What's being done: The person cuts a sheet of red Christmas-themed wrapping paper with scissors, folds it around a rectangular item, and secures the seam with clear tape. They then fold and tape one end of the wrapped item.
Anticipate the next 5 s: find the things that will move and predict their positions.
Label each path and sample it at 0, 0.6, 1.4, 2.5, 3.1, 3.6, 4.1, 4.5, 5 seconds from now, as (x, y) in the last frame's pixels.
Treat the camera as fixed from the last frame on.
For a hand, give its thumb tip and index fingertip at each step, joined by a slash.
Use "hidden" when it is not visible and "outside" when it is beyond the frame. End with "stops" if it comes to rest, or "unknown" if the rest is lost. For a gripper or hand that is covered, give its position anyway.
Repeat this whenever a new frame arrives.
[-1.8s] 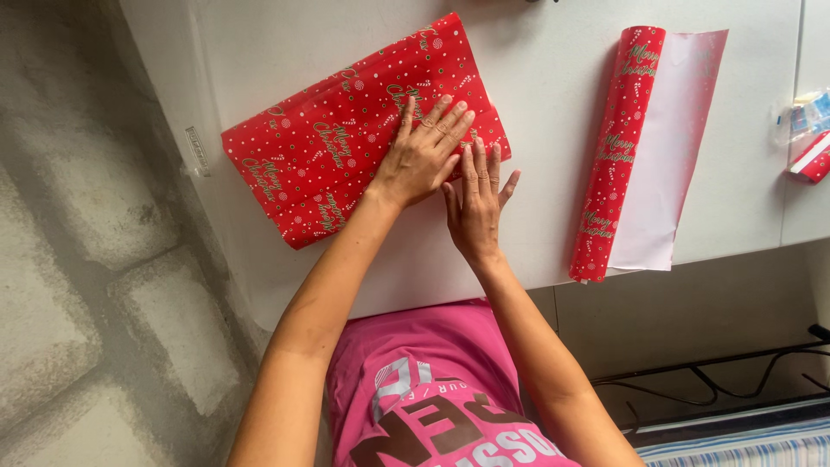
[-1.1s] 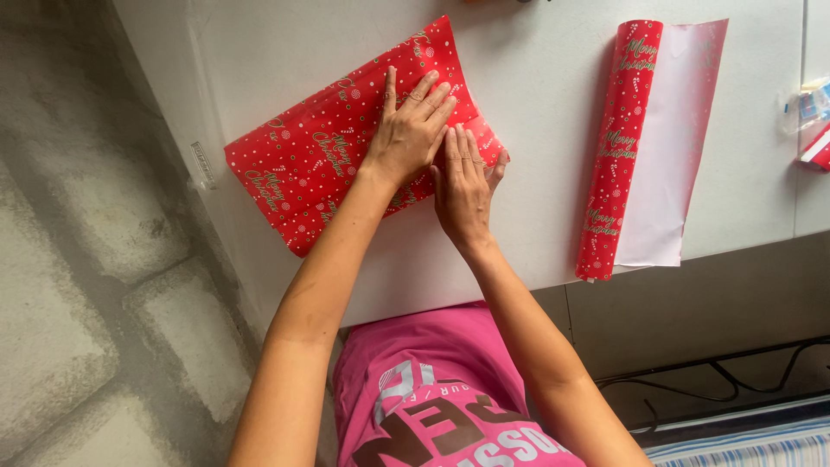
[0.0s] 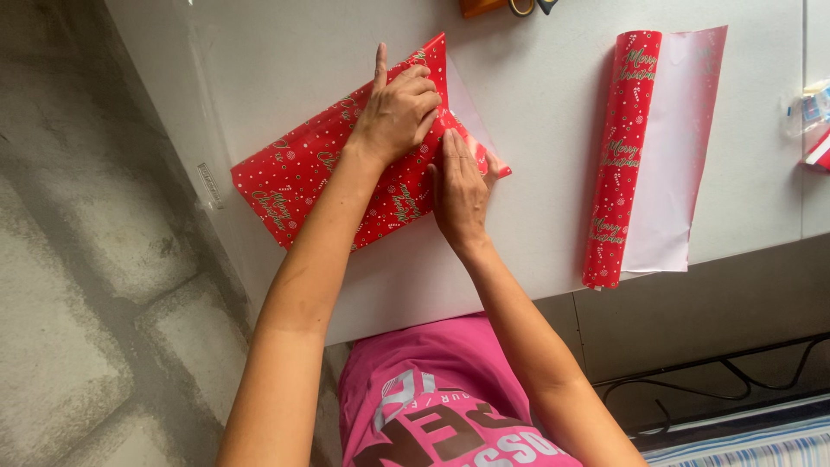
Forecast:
box wrapped in red Christmas paper: (363, 152) (360, 151) (356, 156) (360, 163) (362, 163) (359, 163) (361, 167) stops
left hand: (435, 109)/(438, 107) (445, 110)/(433, 111) (451, 117)/(428, 113) (435, 118)/(428, 126) (419, 85)/(418, 48) (411, 86)/(406, 58) (410, 83)/(411, 64) (409, 84)/(413, 71) (404, 81)/(412, 81)
right hand: (433, 164)/(451, 131) (435, 160)/(447, 124) (432, 158)/(440, 149) (432, 147)/(438, 122) (434, 144)/(435, 127) (432, 144)/(434, 129) (422, 139)/(409, 105) (421, 133)/(410, 98) (418, 131)/(408, 99)

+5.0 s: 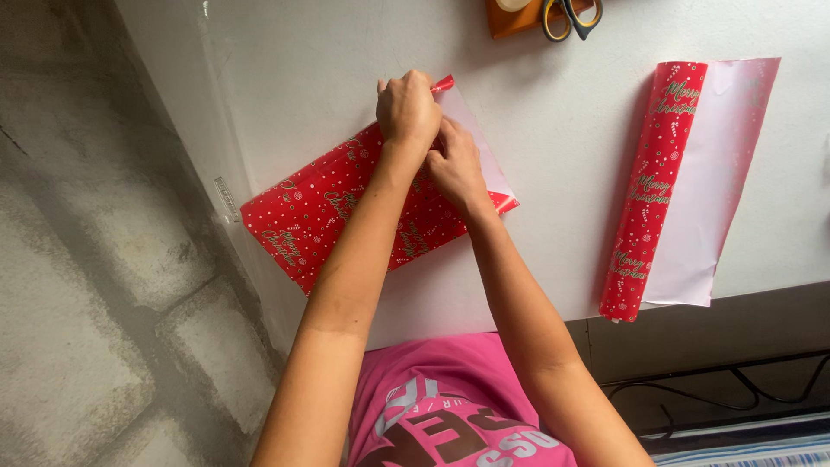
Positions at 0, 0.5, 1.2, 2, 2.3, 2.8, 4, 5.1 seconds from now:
left hand: (421, 98)/(429, 97) (424, 91)/(428, 95) (435, 112)/(431, 104) (421, 79)/(421, 97) (420, 67)/(428, 101) (409, 89)/(412, 94) (422, 127)/(430, 111) (420, 146)/(433, 129)
right hand: (435, 151)/(426, 117) (429, 149)/(424, 126) (431, 151)/(424, 134) (430, 135)/(433, 123) (430, 135)/(431, 125) (432, 138)/(422, 102) (435, 134)/(453, 108) (462, 128)/(455, 108)

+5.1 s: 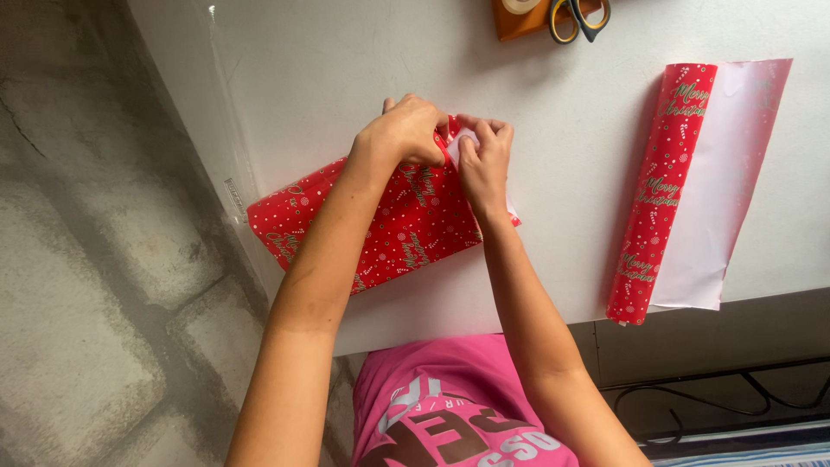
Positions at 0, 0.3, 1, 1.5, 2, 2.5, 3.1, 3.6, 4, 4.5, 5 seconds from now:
box wrapped in red Christmas paper: (376, 202) (375, 201) (369, 195) (367, 196) (369, 196) (368, 198) (369, 203) (372, 209) (370, 214) (369, 219) (374, 212)
left hand: (427, 159)/(439, 141) (427, 158)/(455, 134) (418, 156)/(437, 132) (435, 160)/(424, 138) (428, 164)/(423, 150) (430, 164)/(424, 145) (439, 172)/(418, 153) (437, 200)/(457, 164) (467, 249)/(465, 205) (469, 264)/(458, 220) (475, 242)/(468, 224)
right hand: (469, 141)/(461, 121) (468, 141)/(445, 120) (484, 154)/(458, 115) (461, 153)/(441, 119) (469, 149)/(447, 115) (460, 151)/(445, 115) (478, 169)/(459, 126) (501, 189)/(472, 141) (502, 196)/(487, 156) (509, 218)/(495, 186) (506, 223)/(501, 194)

